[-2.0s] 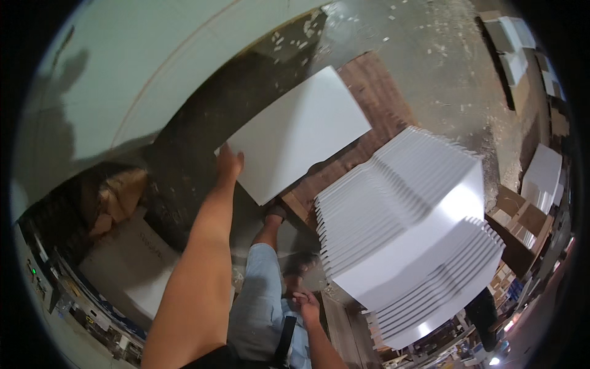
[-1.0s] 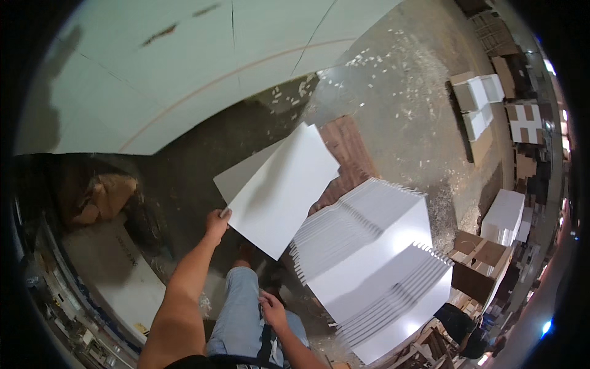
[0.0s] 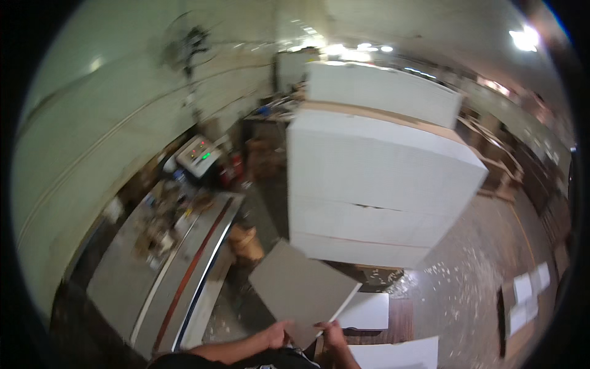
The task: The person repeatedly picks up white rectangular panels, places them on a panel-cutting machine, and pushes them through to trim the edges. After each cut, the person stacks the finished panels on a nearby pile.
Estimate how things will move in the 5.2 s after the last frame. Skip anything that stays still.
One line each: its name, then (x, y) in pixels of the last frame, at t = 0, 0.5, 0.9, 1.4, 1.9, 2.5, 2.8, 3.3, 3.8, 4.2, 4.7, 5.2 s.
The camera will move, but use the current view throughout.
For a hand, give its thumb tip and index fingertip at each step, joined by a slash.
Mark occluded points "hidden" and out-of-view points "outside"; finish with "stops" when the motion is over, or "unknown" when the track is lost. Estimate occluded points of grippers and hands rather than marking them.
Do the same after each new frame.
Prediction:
white notched rectangular panel: (302, 291) (268, 287) (203, 295) (173, 294) (173, 293) (190, 284) (208, 260) (213, 244) (204, 254) (196, 263) (185, 277) (175, 290)
left hand: (291, 321)/(301, 324) (213, 297)/(220, 297) (191, 317)/(198, 319) (158, 334)/(149, 335) (151, 335)/(144, 337) (169, 321)/(158, 332) (188, 298)/(177, 309) (196, 279)/(185, 291) (189, 290)/(181, 301) (178, 302)/(175, 312) (165, 315)/(158, 330) (177, 294)/(172, 301)
right hand: (320, 325)/(319, 320) (343, 294)/(341, 293) (267, 268)/(265, 273) (225, 262)/(226, 261) (223, 266)/(226, 261) (234, 260)/(240, 262) (249, 234)/(248, 229) (252, 218)/(252, 210) (243, 223)/(242, 215) (235, 231)/(234, 222) (231, 249)/(229, 237) (228, 276)/(211, 254)

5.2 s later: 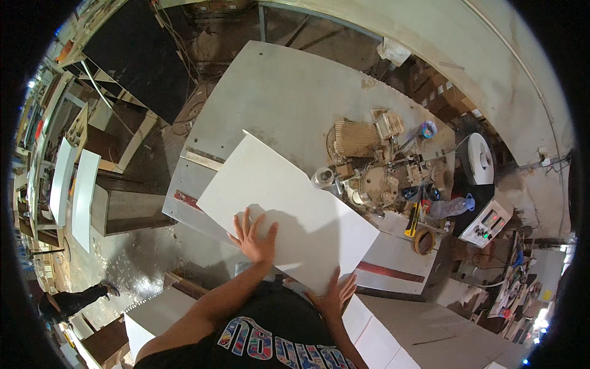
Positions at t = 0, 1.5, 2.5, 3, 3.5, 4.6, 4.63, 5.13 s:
white notched rectangular panel: (286, 214) (231, 193) (255, 189) (259, 221) (260, 219) (202, 266) (195, 268) (170, 309)
left hand: (276, 226)/(264, 218) (175, 177)/(161, 176) (167, 172)/(178, 169) (157, 178)/(165, 167) (141, 172)/(162, 166) (147, 304)/(157, 296) (148, 309)/(159, 302) (174, 344)/(183, 343)
right hand: (309, 291)/(342, 268) (266, 264)/(285, 230) (373, 224)/(367, 211) (382, 244)/(376, 237) (373, 238)/(366, 243) (301, 203)/(287, 199) (286, 202)/(272, 198) (154, 248)/(162, 242)

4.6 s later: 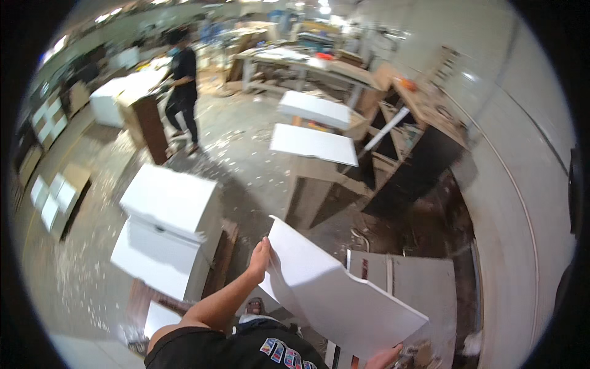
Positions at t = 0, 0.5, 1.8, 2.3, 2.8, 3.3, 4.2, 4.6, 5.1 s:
white notched rectangular panel: (336, 295) (237, 251) (152, 260) (150, 256) (140, 253) (145, 249) (157, 255) (155, 252) (152, 256)
left hand: (266, 238)/(273, 250) (200, 247)/(195, 254) (165, 289)/(166, 289) (163, 281)/(166, 282) (178, 297)/(169, 288) (188, 296)/(183, 291) (216, 328)/(207, 339) (218, 327)/(209, 336) (220, 325)/(213, 332)
right hand: (402, 339)/(395, 331) (341, 256)/(337, 257) (192, 270)/(189, 264) (190, 271)/(189, 271) (184, 267)/(183, 268) (192, 272)/(193, 276) (202, 285)/(203, 288) (197, 282)/(196, 284) (195, 277)/(199, 281)

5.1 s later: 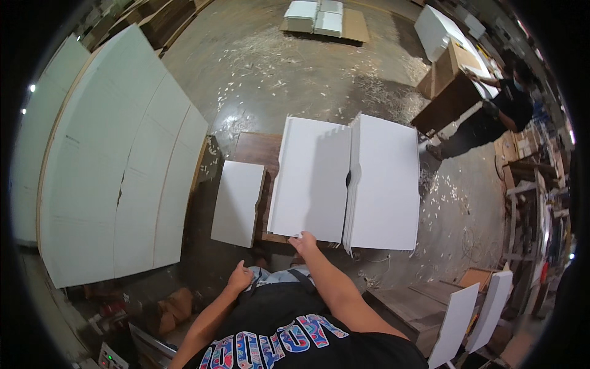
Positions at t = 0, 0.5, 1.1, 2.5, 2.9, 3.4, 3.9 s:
white notched rectangular panel: (311, 180) (295, 178) (295, 178) hidden hidden hidden hidden
white notched rectangular panel: (238, 203) (238, 203) (237, 204) (197, 236) (163, 277) (210, 337) outside
left hand: (250, 272)/(242, 260) (233, 261)/(230, 256) (224, 241)/(214, 236) (219, 251)/(222, 246) (179, 344)/(175, 334) outside/(250, 367) outside
right hand: (301, 231)/(299, 232) (312, 239)/(312, 239) (249, 262)/(250, 260) (214, 239)/(213, 239) (193, 210)/(194, 211) (187, 285)/(183, 269) (204, 349)/(208, 341)

